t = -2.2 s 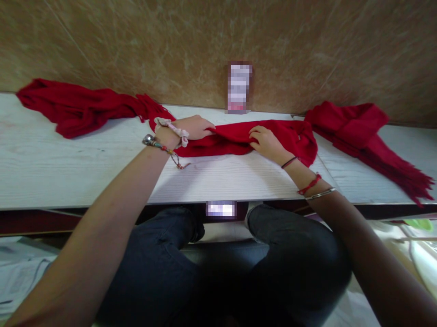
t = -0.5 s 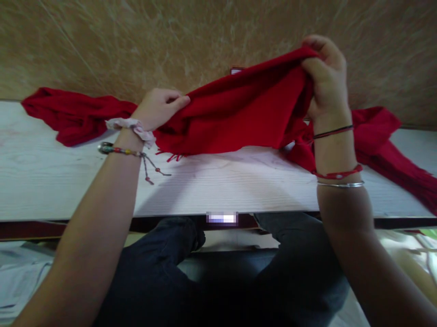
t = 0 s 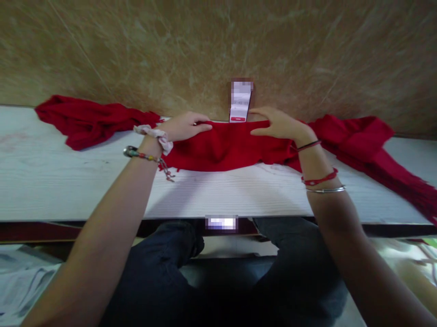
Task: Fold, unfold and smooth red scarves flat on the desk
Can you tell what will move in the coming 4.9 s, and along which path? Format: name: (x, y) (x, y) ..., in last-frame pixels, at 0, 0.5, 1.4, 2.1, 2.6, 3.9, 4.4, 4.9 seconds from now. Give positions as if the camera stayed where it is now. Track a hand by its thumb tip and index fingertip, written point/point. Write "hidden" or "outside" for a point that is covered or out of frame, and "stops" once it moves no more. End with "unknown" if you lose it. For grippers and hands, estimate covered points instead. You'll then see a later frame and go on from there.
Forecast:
red fringed scarf: (236, 145) (262, 131) (242, 141) (257, 142) (255, 140) (240, 148) (239, 145) (234, 156)
left hand: (213, 127)/(210, 132) (194, 139)/(191, 142) (213, 108)/(216, 110) (218, 154)/(221, 148) (200, 145)/(208, 145) (176, 129)/(182, 133) (161, 117)/(164, 121) (179, 137)/(178, 126)
right hand: (255, 134)/(250, 117) (280, 101)/(279, 102) (241, 144)/(235, 133) (239, 145)/(235, 144) (238, 150)/(235, 150) (255, 119)/(251, 121) (205, 171)/(201, 164) (230, 153)/(225, 143)

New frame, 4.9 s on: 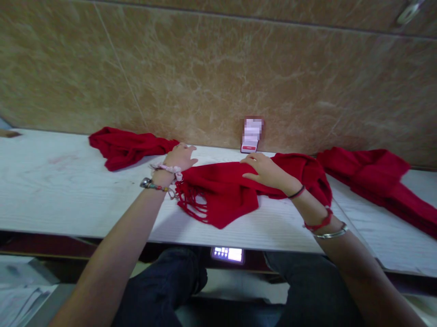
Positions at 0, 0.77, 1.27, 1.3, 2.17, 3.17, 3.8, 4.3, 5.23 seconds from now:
red fringed scarf: (246, 182) (254, 167) (259, 170) (259, 170) (244, 173) (233, 175) (241, 148) (243, 185) (250, 184)
left hand: (198, 162)/(197, 153) (201, 151)/(202, 154) unknown
right hand: (242, 179)/(238, 170) (299, 130)/(292, 127) (286, 140)/(281, 141) (281, 139)/(276, 140) (271, 165)/(269, 166) (229, 189)/(231, 174) (323, 131)/(319, 128) (249, 180)/(248, 163) (331, 150)/(321, 142)

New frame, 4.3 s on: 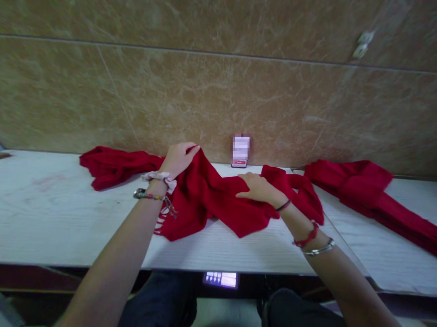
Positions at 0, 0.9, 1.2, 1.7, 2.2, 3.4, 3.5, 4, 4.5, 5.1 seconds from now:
red fringed scarf: (232, 202) (241, 200) (237, 204) (249, 188) (250, 192) (236, 194) (232, 195) (223, 191) (207, 194) (206, 192)
left hand: (198, 148)/(199, 153) (193, 188)/(188, 175) (186, 185)/(188, 177) (185, 176)/(182, 167) (184, 179)/(185, 177) (179, 176)/(178, 173) (205, 186)/(206, 174) unknown
right hand: (238, 196)/(238, 179) (316, 164)/(306, 157) (235, 197)/(231, 185) (266, 161)/(263, 160) (254, 179)/(249, 169) (250, 174)/(244, 167) (242, 184)/(237, 177) (263, 178)/(257, 171) (257, 179)/(252, 173) (253, 187)/(251, 182)

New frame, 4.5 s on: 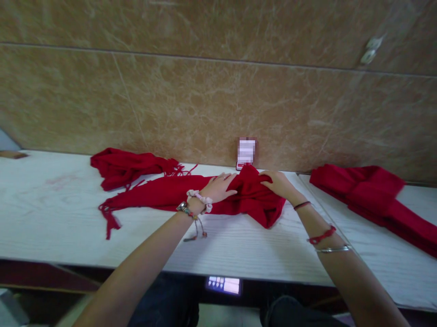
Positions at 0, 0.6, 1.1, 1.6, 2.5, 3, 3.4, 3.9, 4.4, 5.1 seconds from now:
red fringed scarf: (212, 196) (211, 194) (216, 189) (211, 183) (218, 183) (218, 175) (215, 183) (216, 167) (217, 196) (222, 198)
left hand: (233, 190)/(235, 177) (170, 164)/(167, 162) (210, 160)/(215, 159) unknown
right hand: (262, 182)/(257, 177) (258, 191)/(256, 185) (260, 188)/(257, 174) (254, 192)/(253, 183) (254, 195)/(249, 193) (258, 179)/(255, 176) (256, 189)/(255, 189) (304, 157)/(295, 152) (289, 171)/(287, 176) (277, 186)/(271, 182)

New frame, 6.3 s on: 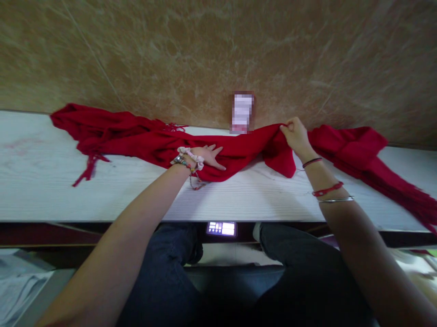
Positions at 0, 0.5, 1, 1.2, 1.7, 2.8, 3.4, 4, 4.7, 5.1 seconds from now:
red fringed scarf: (215, 153) (218, 154) (220, 154) (219, 155) (212, 152) (212, 152) (212, 151) (212, 151) (209, 146) (214, 135)
left hand: (224, 171)/(221, 147) (220, 167)/(221, 148) (223, 169)/(222, 147) (222, 170)/(221, 148) (221, 168)/(220, 149) (220, 170)/(219, 149) (221, 169)/(219, 149) (216, 156)/(209, 145) (222, 102)/(217, 116) (213, 79)/(205, 96)
right hand: (281, 127)/(281, 126) (277, 136)/(280, 140) (277, 103)/(275, 107) (270, 102)/(269, 106) (255, 100)/(254, 107) (250, 106)/(251, 112) (253, 107)/(254, 112) (267, 102)/(265, 108) (255, 136)/(254, 131) (279, 138)/(273, 138)

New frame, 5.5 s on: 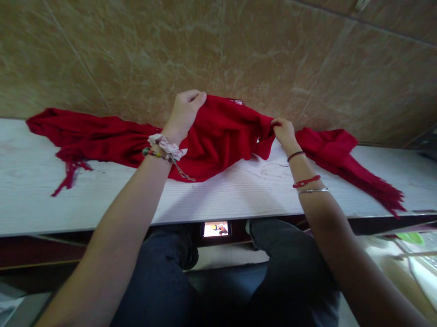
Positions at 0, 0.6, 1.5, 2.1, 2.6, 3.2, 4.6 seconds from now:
red fringed scarf: (208, 138) (206, 143) (208, 162) (210, 158) (212, 156) (215, 163) (223, 167)
left hand: (209, 93)/(206, 108) (206, 87)/(206, 99) (217, 129)/(213, 131) (199, 123)/(200, 126) (198, 126)/(202, 126) (219, 121)/(219, 124) (222, 124)/(220, 126)
right hand: (269, 126)/(264, 126) (262, 143)/(259, 136) (222, 134)/(219, 134) (257, 125)/(255, 119) (245, 117)/(245, 121) (230, 127)/(229, 128) (238, 131)/(236, 118)

